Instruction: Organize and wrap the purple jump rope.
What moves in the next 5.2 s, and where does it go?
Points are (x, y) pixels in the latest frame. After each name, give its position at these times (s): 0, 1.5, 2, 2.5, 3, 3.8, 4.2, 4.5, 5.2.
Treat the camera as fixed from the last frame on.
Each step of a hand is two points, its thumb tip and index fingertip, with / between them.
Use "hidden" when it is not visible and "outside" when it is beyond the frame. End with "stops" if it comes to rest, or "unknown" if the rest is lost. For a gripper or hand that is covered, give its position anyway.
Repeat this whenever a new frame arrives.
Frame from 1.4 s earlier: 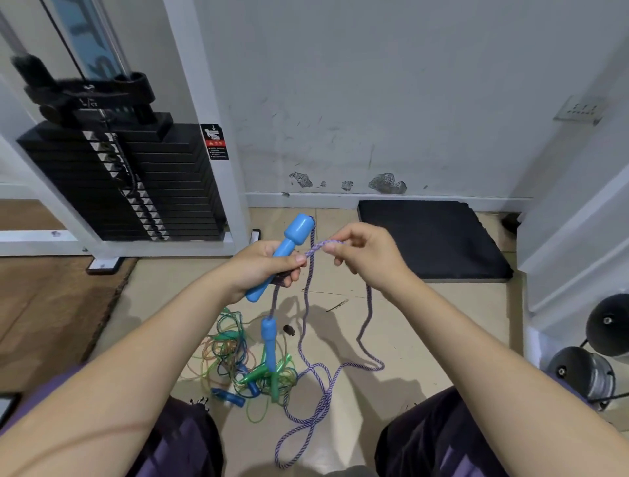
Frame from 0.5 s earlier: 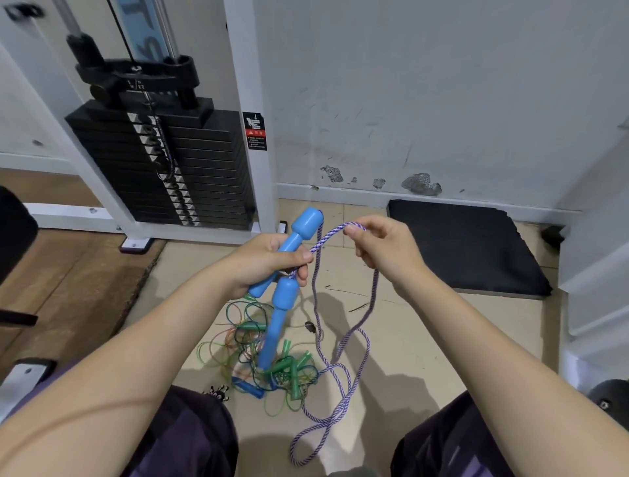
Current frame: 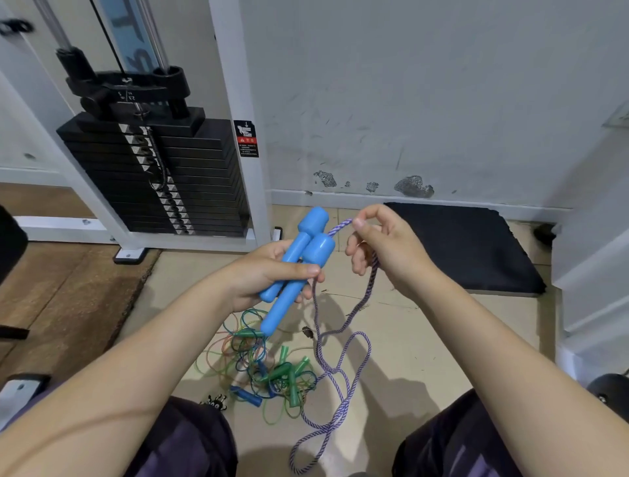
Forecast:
purple jump rope with blue handles: (306, 252) (350, 261) (306, 195) (276, 189) (332, 268) (337, 224) (312, 201) (310, 225) (349, 286)
left hand: (318, 272)/(322, 260) (341, 283)/(336, 294) (307, 218)/(307, 234) (281, 210)/(284, 220) (315, 286)/(307, 290) (328, 251)/(327, 263) (309, 225)/(308, 238) (307, 242)/(298, 251) (334, 303)/(319, 300)
right hand: (354, 220)/(356, 223) (359, 219)/(354, 235) (372, 233)/(371, 233) (364, 238)/(368, 212) (343, 253)/(346, 247) (352, 226)/(341, 237) (348, 239)/(350, 257) (338, 244)/(356, 261) (340, 250)/(349, 248)

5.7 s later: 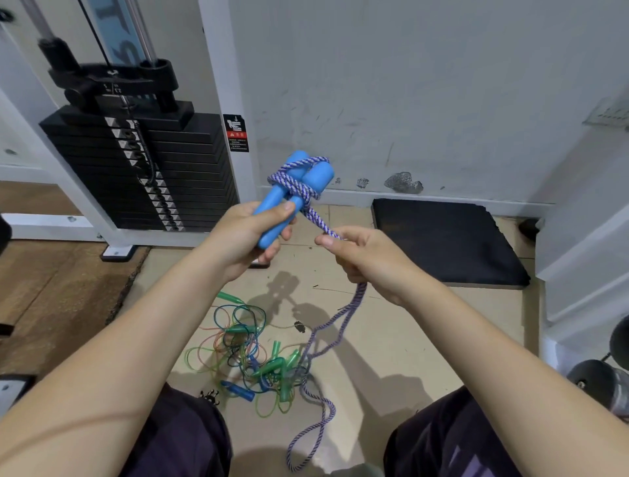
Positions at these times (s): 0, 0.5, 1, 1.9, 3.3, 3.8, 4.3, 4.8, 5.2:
purple jump rope with blue handles: (294, 186) (285, 196) (343, 273) (337, 249) (342, 265) (346, 286) (318, 207) (298, 200) (320, 235)
left hand: (296, 205)/(293, 221) (289, 212)/(282, 226) (333, 293)/(321, 288) (325, 268)/(314, 272) (339, 285)/(327, 286) (352, 289)/(317, 297) (320, 221)/(305, 236) (297, 206)/(283, 227) (325, 250)/(300, 259)
right hand: (321, 237)/(320, 246) (326, 232)/(336, 257) (330, 236)/(355, 248) (363, 198)/(327, 227) (345, 227)/(353, 242) (327, 245)/(349, 243) (333, 238)/(331, 236) (345, 225)/(354, 252) (356, 208)/(370, 229)

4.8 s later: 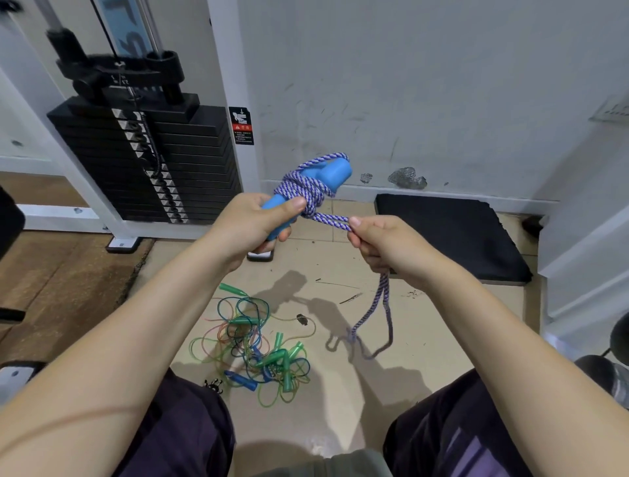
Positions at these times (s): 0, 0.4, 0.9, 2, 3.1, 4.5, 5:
purple jump rope with blue handles: (304, 192) (325, 227) (348, 245) (334, 255) (287, 187) (342, 288) (345, 263)
left hand: (303, 198)/(289, 218) (329, 241)/(305, 250) (350, 259)/(326, 266) (345, 274)/(308, 274) (294, 196)/(281, 212) (331, 305)/(306, 297) (337, 282)/(314, 280)
right hand: (350, 217)/(358, 243) (361, 200)/(374, 221) (352, 203)/(373, 222) (342, 225)/(330, 232) (335, 229)/(344, 251) (320, 252)/(342, 248) (343, 223)/(337, 238)

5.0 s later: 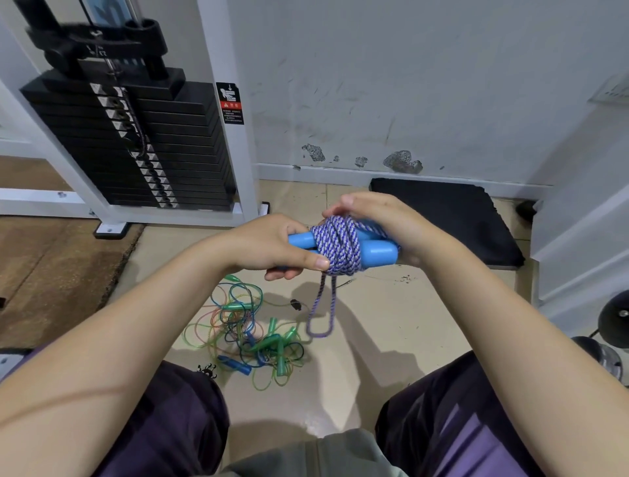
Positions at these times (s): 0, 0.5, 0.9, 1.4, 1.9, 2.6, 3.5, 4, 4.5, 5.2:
purple jump rope with blue handles: (337, 245) (299, 173) (276, 172) (329, 220) (343, 232) (321, 249) (321, 258) (320, 257) (306, 256) (308, 257)
left hand: (329, 265)/(305, 263) (299, 186)/(285, 204) (283, 184)/(267, 203) (330, 239)/(301, 245) (343, 253)/(317, 254) (343, 263)/(338, 241) (352, 241)/(337, 253) (354, 233)/(329, 252) (326, 218)/(304, 241) (323, 218)/(290, 245)
right hand: (336, 204)/(330, 220) (329, 208)/(320, 216) (333, 207)/(343, 229) (359, 187)/(360, 212) (356, 183)/(351, 211) (326, 207)/(330, 233) (333, 201)/(359, 224) (332, 199)/(362, 223) (344, 211)/(358, 228) (354, 225)/(364, 233)

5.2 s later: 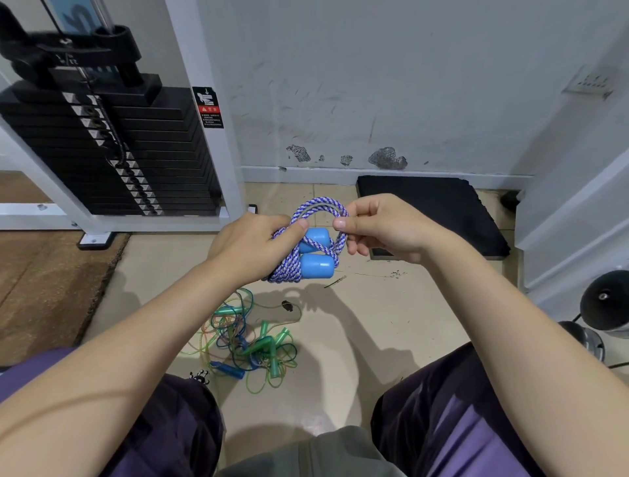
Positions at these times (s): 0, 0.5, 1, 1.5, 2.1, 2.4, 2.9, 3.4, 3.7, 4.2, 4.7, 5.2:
purple jump rope with blue handles: (289, 258) (296, 260) (288, 258) (290, 255) (287, 260) (288, 260) (290, 257) (288, 262) (279, 259) (287, 265) (273, 250) (273, 253)
left hand: (302, 218)/(271, 247) (310, 219)/(281, 248) (302, 215)/(277, 248) (299, 212)/(289, 247) (300, 218)/(278, 251) (300, 217)/(283, 249) (296, 214)/(276, 246) (299, 219)/(282, 250) (291, 218)/(274, 248) (307, 225)/(277, 253) (285, 206)/(263, 237) (290, 210)/(264, 239)
right hand: (333, 224)/(344, 231) (315, 218)/(334, 225) (322, 225)/(330, 222) (308, 239)/(323, 235) (310, 252)/(327, 258) (311, 247)/(331, 252) (315, 234)/(326, 234) (311, 247)/(332, 236) (328, 237)/(332, 234) (332, 203)/(341, 195) (328, 225)/(334, 233) (318, 241)/(322, 237)

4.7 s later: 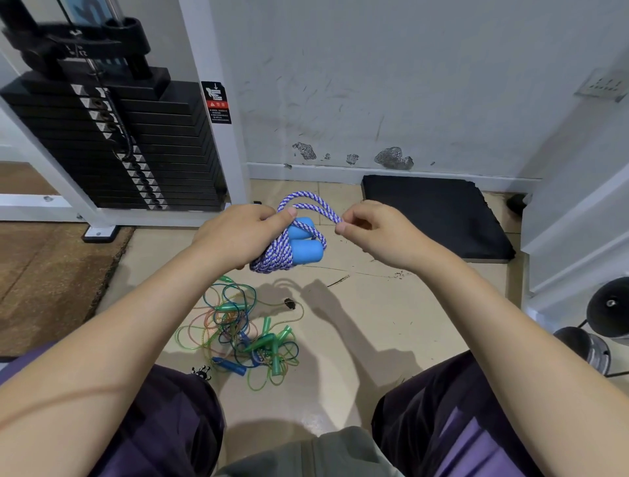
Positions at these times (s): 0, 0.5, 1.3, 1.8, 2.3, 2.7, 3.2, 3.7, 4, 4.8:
purple jump rope with blue handles: (280, 248) (281, 251) (295, 249) (299, 249) (297, 249) (293, 248) (295, 255) (291, 248) (279, 238) (285, 242)
left hand: (294, 204)/(271, 235) (298, 208)/(272, 236) (306, 202)/(274, 234) (313, 206)/(282, 224) (310, 208)/(277, 234) (310, 208)/(276, 235) (316, 216)/(278, 242) (309, 205)/(279, 238) (297, 192)/(281, 230) (313, 222)/(282, 235)
right hand: (337, 224)/(342, 232) (327, 239)/(331, 235) (322, 234)/(342, 230) (322, 245)/(327, 247) (320, 242)/(323, 246) (317, 240)/(331, 231) (318, 241)/(333, 240) (316, 234)/(328, 233) (329, 235)/(329, 219) (356, 195)/(356, 211)

